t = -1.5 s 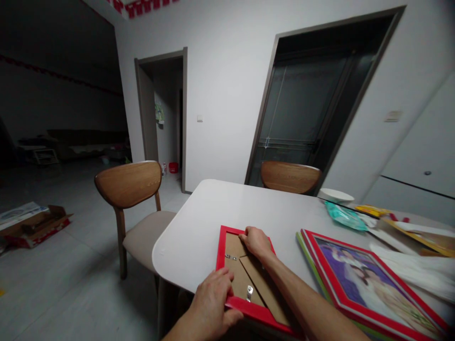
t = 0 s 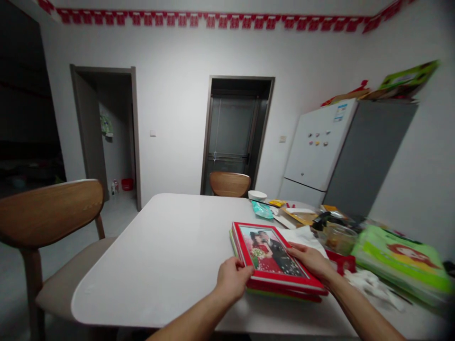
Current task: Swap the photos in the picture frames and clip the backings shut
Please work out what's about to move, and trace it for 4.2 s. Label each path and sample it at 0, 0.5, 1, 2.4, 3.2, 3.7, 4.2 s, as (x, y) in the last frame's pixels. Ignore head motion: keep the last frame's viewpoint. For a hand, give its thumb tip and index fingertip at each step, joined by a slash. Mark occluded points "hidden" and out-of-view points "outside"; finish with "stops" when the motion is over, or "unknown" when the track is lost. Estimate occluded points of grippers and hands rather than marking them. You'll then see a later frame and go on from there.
red picture frame: (272, 254) (244, 250) (191, 227) (179, 226) (187, 238) (219, 263) (193, 300)
red frame with purple photo: (283, 292) (245, 275) (190, 246) (187, 229) stops
green picture frame: (269, 295) (241, 281) (191, 253) (180, 250) stops
brown backing board with stand: hidden hidden hidden hidden hidden (217, 263) (194, 298)
wedding photo of couple, red dress: (271, 252) (244, 248) (191, 226) (181, 220) (187, 236) hidden hidden
left hand: (252, 268)/(248, 269) (225, 283)/(223, 256) (169, 255)/(172, 237) (169, 198)/(181, 226) (166, 241)/(162, 241) (213, 301)/(218, 296) (232, 338)/(234, 339)
right hand: (287, 247)/(282, 244) (261, 257)/(254, 259) (202, 227)/(202, 227) (200, 197)/(198, 223) (184, 262)/(183, 253) (238, 243)/(236, 234) (218, 277)/(217, 260)

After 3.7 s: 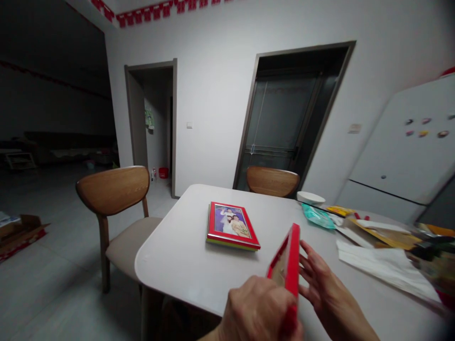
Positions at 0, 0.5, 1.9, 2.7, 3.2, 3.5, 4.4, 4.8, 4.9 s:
red picture frame: (286, 270) (242, 296) (238, 297) (237, 295) (236, 295) (238, 296) (247, 296) (243, 295) (243, 295)
brown backing board with stand: (280, 268) (245, 294) (237, 297) (234, 294) (232, 292) (236, 293) (205, 276) (193, 273) (180, 272)
left hand: (287, 313)/(297, 310) outside (216, 290)/(214, 261) (214, 283)/(216, 263) (212, 285)/(214, 262) (212, 285)/(216, 262) (189, 255)/(188, 259) (178, 253)/(178, 256) (169, 254)/(170, 253)
right hand: (307, 251)/(298, 239) (271, 281)/(266, 261) (232, 257)/(229, 257) (216, 273)/(215, 275) (243, 327)/(232, 320) (239, 300)/(234, 286) (255, 270)/(253, 257) (247, 304)/(238, 299) (248, 303)/(240, 305)

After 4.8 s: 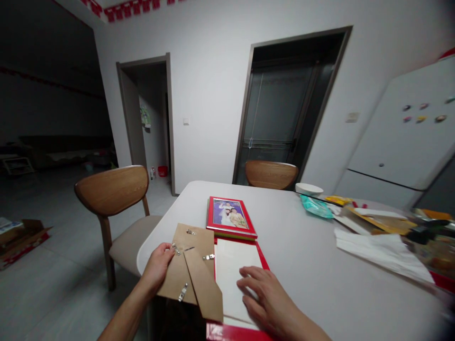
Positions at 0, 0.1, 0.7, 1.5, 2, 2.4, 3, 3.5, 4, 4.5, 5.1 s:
red picture frame: (243, 285) (243, 285) (243, 285) (249, 291) (267, 287) (275, 292) (306, 301) stops
brown backing board with stand: (191, 267) (179, 267) (177, 267) (179, 271) stops
wedding photo of couple, red dress: (238, 280) (238, 280) (238, 280) (248, 290) (263, 283) (263, 275) (251, 293) (249, 283) (241, 273) (246, 271) (236, 262)
left hand: (177, 249)/(177, 252) (169, 250)/(170, 250) (202, 282)/(203, 255) (229, 308)/(225, 274) (269, 328)/(244, 261) (259, 319)/(272, 290) (218, 273)/(208, 257) (215, 265)/(212, 255) (222, 264)/(222, 266) (225, 268)/(224, 270) (215, 260)/(212, 257)
right hand: (246, 294)/(237, 290) (247, 292)/(239, 295) (248, 273)/(241, 261) (268, 271)/(264, 252) (281, 257)/(284, 239) (286, 262)/(289, 245) (317, 273)/(312, 260) (272, 265)/(257, 252) (264, 240)/(253, 236) (259, 244)/(247, 244) (256, 249)/(241, 253)

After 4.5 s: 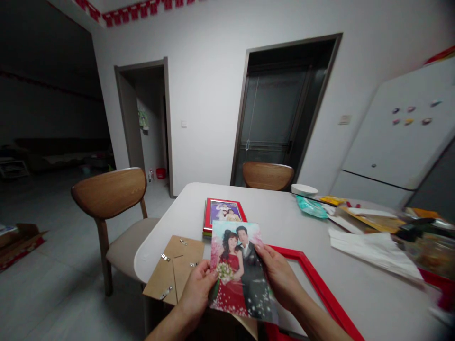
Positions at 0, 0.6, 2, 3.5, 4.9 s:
red picture frame: (301, 296) (301, 296) (287, 298) (258, 289) (251, 282)
wedding photo of couple, red dress: (240, 270) (230, 261) (308, 289) (256, 280) (248, 277)
left hand: (222, 268)/(220, 271) (212, 261)/(208, 258) (274, 327)/(275, 310) outside/(241, 313) (171, 326)/(180, 279)
right hand: (254, 245)/(243, 245) (251, 250)/(237, 253) (313, 262)/(301, 258) (271, 260)/(264, 254) (241, 273)/(238, 270)

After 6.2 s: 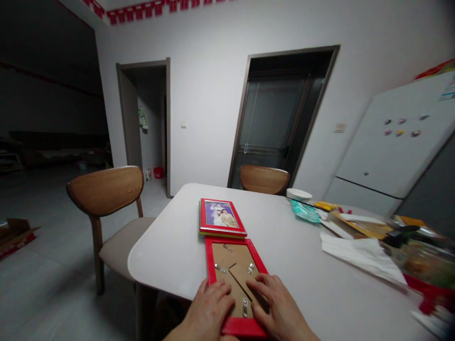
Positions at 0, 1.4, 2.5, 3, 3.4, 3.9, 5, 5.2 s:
red picture frame: (237, 279) (235, 279) (235, 283) (234, 287) (235, 287) (257, 271) (299, 274) (307, 276)
brown backing board with stand: (237, 277) (234, 276) (234, 280) (232, 287) (235, 287) (257, 269) hidden hidden
left hand: outside/(236, 306) outside/(224, 317) outside/(222, 319) outside/(223, 319) (231, 332)/(234, 316) (257, 333)/(254, 308) (236, 255)/(234, 234) (216, 243)/(217, 224)
right hand: (257, 302)/(246, 285) (242, 318)/(230, 314) (215, 272)/(215, 282) (226, 249)/(226, 254) (231, 244)/(232, 251) (264, 272)/(254, 270) (289, 248)/(286, 241) (245, 230)/(245, 229)

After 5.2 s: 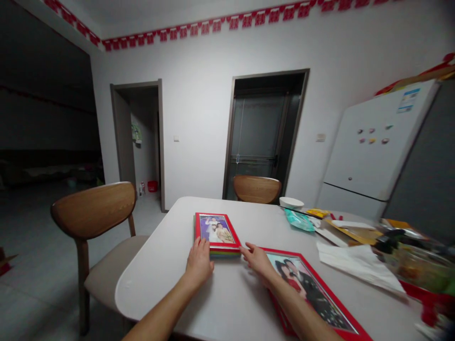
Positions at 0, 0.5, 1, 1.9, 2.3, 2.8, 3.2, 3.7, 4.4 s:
red frame with purple photo: (216, 230) (239, 255) (231, 308) (221, 299) stops
left hand: (212, 262)/(212, 242) (231, 265)/(221, 241) (209, 290)/(205, 262) (197, 302)/(194, 272) (195, 301)/(195, 271) (195, 301)/(196, 274) stops
right hand: (241, 246)/(241, 245) (258, 249)/(259, 251) outside (244, 302)/(240, 306) (239, 282)/(234, 284) (201, 282)/(202, 287) (216, 267)/(215, 270) (216, 269)/(213, 261) (223, 307)/(219, 289)

